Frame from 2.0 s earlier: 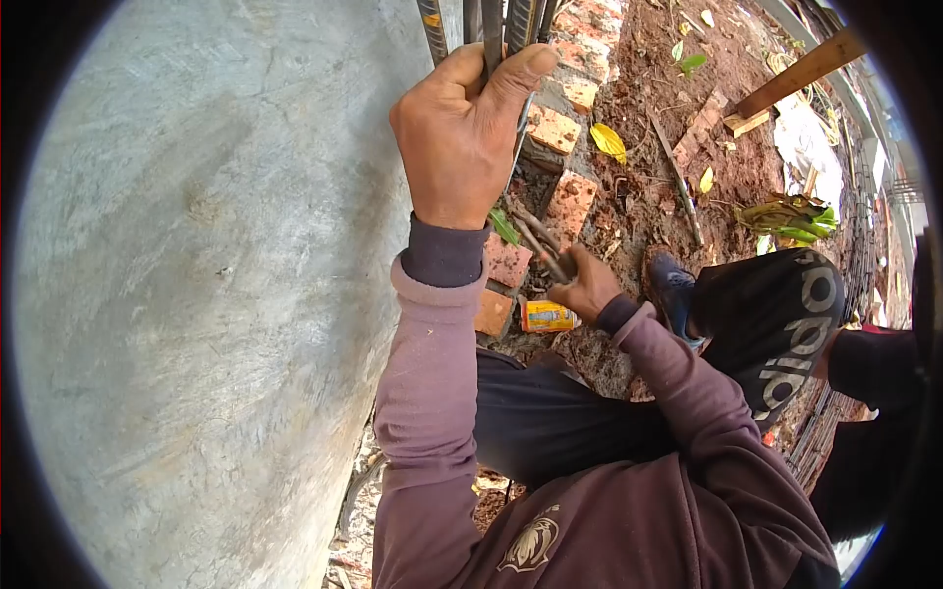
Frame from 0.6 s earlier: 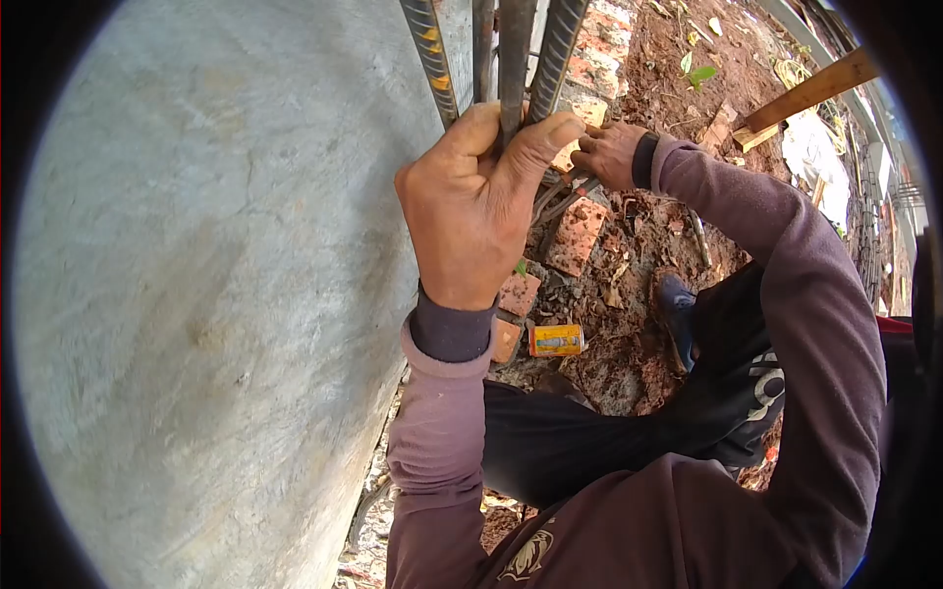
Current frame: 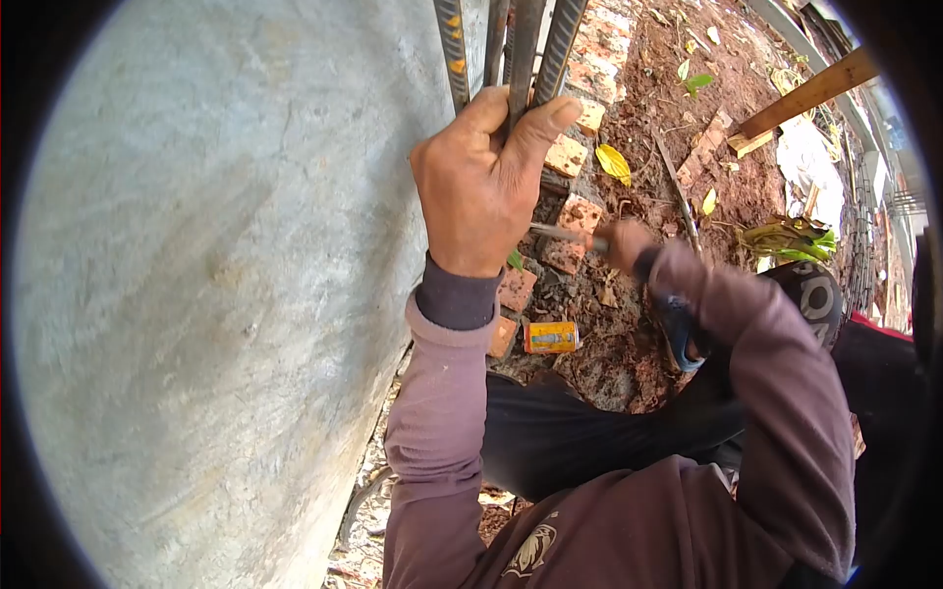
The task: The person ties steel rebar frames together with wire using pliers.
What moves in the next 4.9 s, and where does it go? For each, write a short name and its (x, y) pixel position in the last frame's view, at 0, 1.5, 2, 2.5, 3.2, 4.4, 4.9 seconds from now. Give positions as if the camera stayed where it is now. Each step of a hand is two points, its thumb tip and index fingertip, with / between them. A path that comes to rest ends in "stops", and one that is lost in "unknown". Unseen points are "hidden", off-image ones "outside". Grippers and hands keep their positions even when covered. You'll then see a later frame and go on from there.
metal pincer pliers: (567, 236) (549, 272) (546, 289) (549, 291) (551, 286) (601, 281) (560, 308)
right hand: (585, 250)/(590, 251) (572, 311)/(586, 287) (566, 297)/(546, 320) (563, 306)/(547, 320) (560, 309)/(550, 300) (592, 319)/(582, 303) (584, 352)/(579, 323)

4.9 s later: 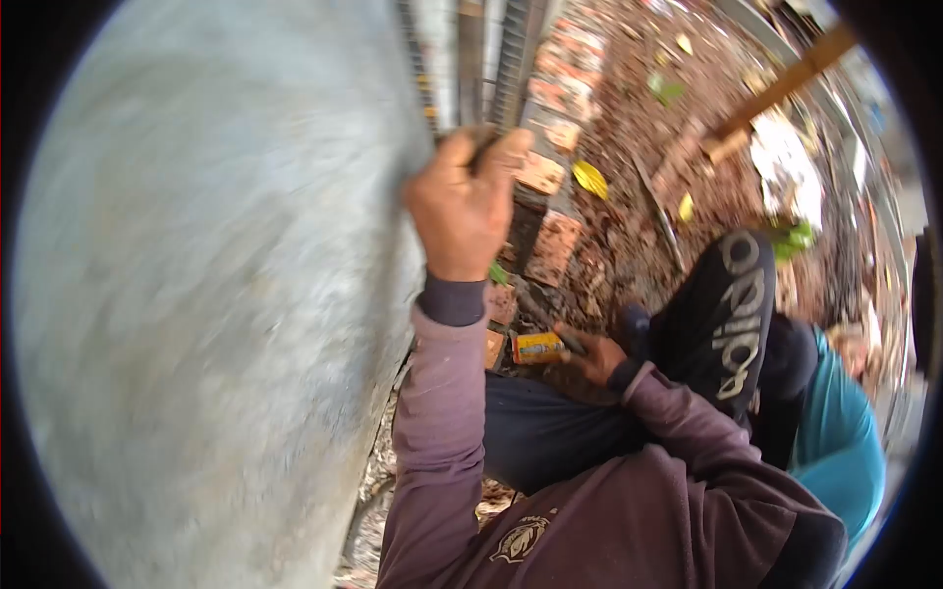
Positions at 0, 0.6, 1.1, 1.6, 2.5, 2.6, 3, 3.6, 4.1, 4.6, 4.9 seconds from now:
bent bundle of tie wire: hidden (408, 519) (408, 519) (408, 519) (408, 519) (408, 519) (404, 523) (409, 588) (410, 585) (399, 574) (396, 575)
left hand: (516, 133)/(510, 141) (517, 149)/(478, 155) (511, 136)/(477, 149) (518, 139)/(474, 138) (422, 472)/(407, 490) (423, 469)/(408, 484) (420, 473)/(407, 485) (417, 554)/(406, 554) (399, 546)/(411, 535) (391, 542)/(399, 528) (389, 541)/(398, 528)
right hand: (567, 356)/(561, 330) (527, 337)/(517, 328) unknown

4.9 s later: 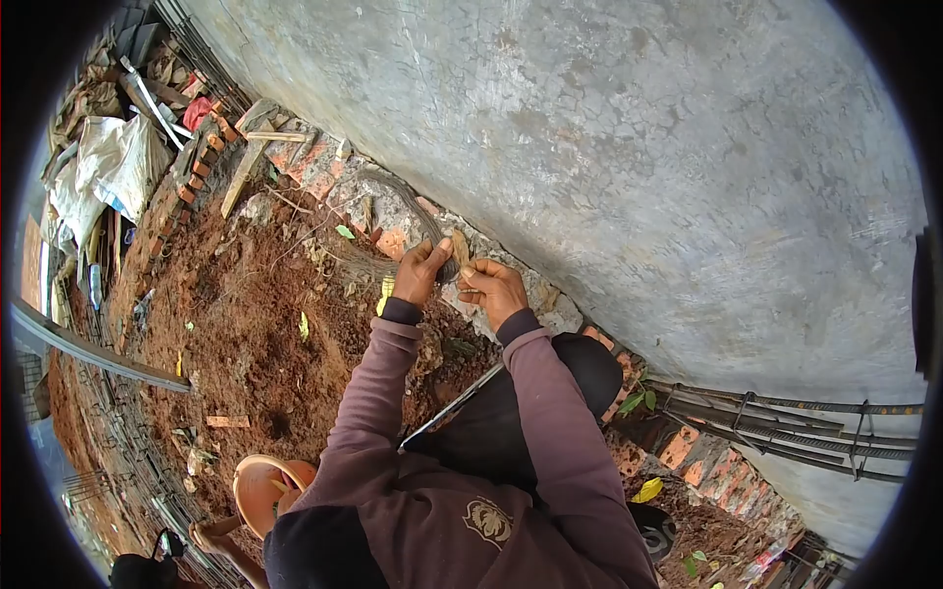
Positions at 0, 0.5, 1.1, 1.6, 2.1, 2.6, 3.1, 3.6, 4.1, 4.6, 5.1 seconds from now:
thin tie wire strands: hidden hidden (714, 479) (736, 517) (749, 542) (697, 517) (730, 473) (719, 469) (699, 471) (700, 487) (697, 465)
bent bundle of tie wire: (420, 239) (416, 237) (444, 243) (526, 315) stops
left hand: (446, 243)/(449, 256) (439, 242)/(445, 250) (481, 250)/(468, 254) (744, 550)/(772, 506) (705, 489)/(699, 487) (694, 474)/(694, 472) (733, 463)/(750, 421) (734, 459)/(731, 449) (706, 469)/(702, 469) (732, 446)/(729, 457) (708, 233)/(733, 224)
right hand: (467, 268)/(461, 268) (467, 264)/(463, 276) (754, 550)/(750, 566) outside outside (719, 554)/(736, 539) (715, 504)/(713, 485) (709, 487)/(709, 470) (697, 480)/(682, 472) (695, 491)/(671, 493) (663, 535)/(672, 510)

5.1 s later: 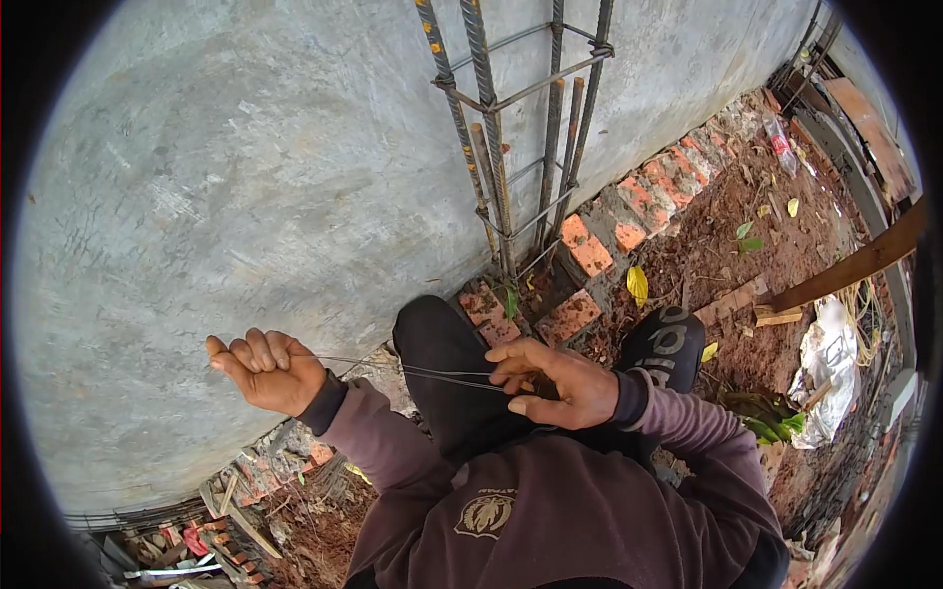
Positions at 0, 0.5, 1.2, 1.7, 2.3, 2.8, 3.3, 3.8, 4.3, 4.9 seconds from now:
thin tie wire strands: (420, 373) (427, 411) (432, 403) (447, 324) (508, 261) (512, 241) (514, 239) (508, 238) (505, 252) (485, 242)
left hand: (216, 365)/(214, 338) (215, 398)/(208, 374) (226, 390)/(222, 364) (384, 299)/(404, 275) (409, 266)/(432, 252) (484, 233)/(502, 225) (487, 233)/(494, 228) (480, 231)/(486, 236) (488, 241)/(498, 227) (494, 243)/(494, 224)
right hand: (521, 407)/(503, 384) (528, 432)/(542, 431) (533, 407)/(523, 409) (485, 350)/(468, 341) (597, 275)/(581, 262) (544, 245)/(530, 237) (533, 235)/(530, 240) (527, 243)/(519, 240) (515, 263)/(509, 252) (487, 240)/(487, 252)

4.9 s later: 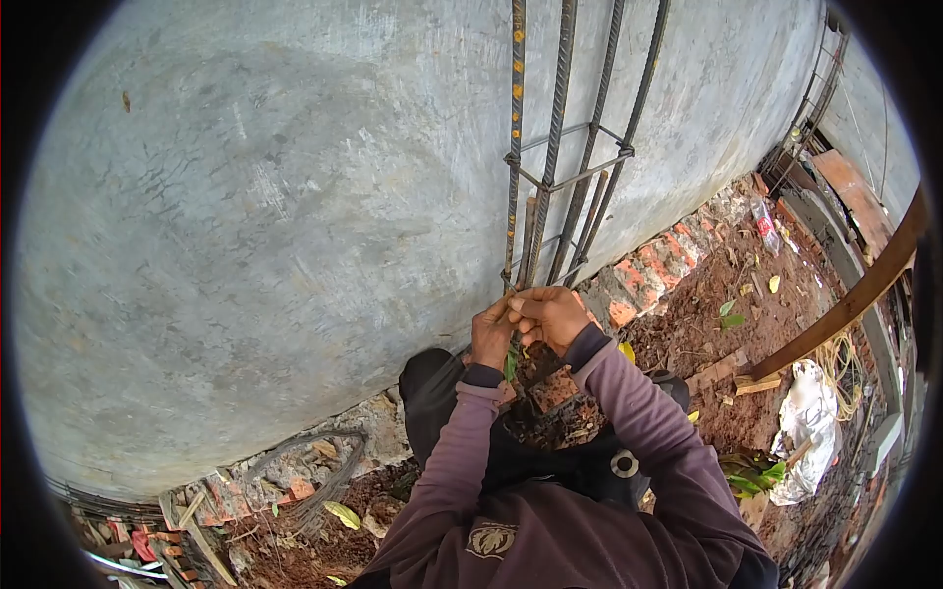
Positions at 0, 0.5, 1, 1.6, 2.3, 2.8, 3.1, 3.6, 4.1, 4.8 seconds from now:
thin tie wire strands: (508, 300) (428, 254) (447, 222) (521, 282) (535, 297) (547, 309) (544, 292) (526, 324) (523, 321) (520, 314)
left hand: (514, 303)/(514, 288) (515, 287)/(518, 296) (506, 285)/(514, 286) (504, 283)/(509, 288) (503, 286)/(510, 289) (505, 278)/(514, 287) (508, 276)/(515, 286) (513, 301)/(516, 302) (522, 312)/(519, 309) (509, 312)/(519, 309)
right hand: (515, 297)/(511, 308) (542, 267)/(522, 263) (537, 279)/(507, 262) (537, 286)/(534, 282) (555, 285)/(550, 279) (601, 331)/(590, 317) (576, 285)/(568, 271) (531, 325)/(531, 313) (524, 331)/(525, 327) (525, 318)/(530, 313)

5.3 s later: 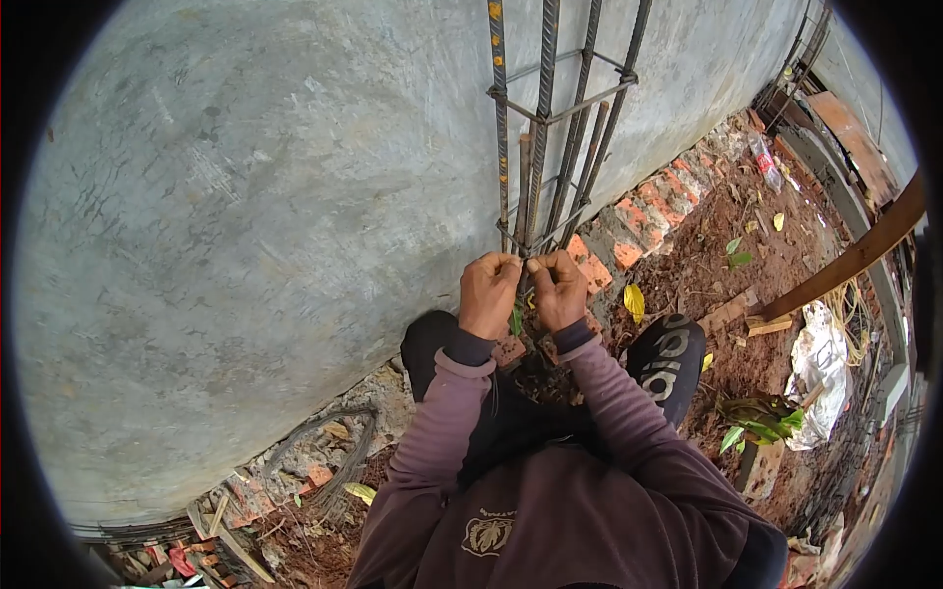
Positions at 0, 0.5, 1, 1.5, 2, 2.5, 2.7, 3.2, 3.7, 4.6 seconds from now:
metal pincer pliers: hidden hidden hidden hidden (573, 339) (580, 340) (620, 344) (542, 320) (546, 314) (578, 276)
thin tie wire strands: (525, 265) (537, 295) (534, 270) (525, 275) (528, 296) (538, 305) (540, 310) (530, 295) (530, 300) (538, 259)
left hand: (516, 263)/(518, 266) (543, 276)/(544, 276) (533, 267)/(535, 258) (522, 280)/(517, 263) (523, 304)/(517, 287) (542, 314)/(537, 299) (538, 320)/(531, 318) (515, 315)/(522, 305) (518, 332)/(534, 327) (564, 249)/(581, 264)
right hand: (535, 265)/(536, 267) (535, 306)/(526, 303) (478, 360)/(470, 344) (482, 392)/(475, 381) (579, 406)/(565, 357) (577, 395)/(578, 355) (595, 389)/(600, 353) (529, 373)/(531, 325) (533, 364)/(536, 326) (632, 309)/(628, 275)

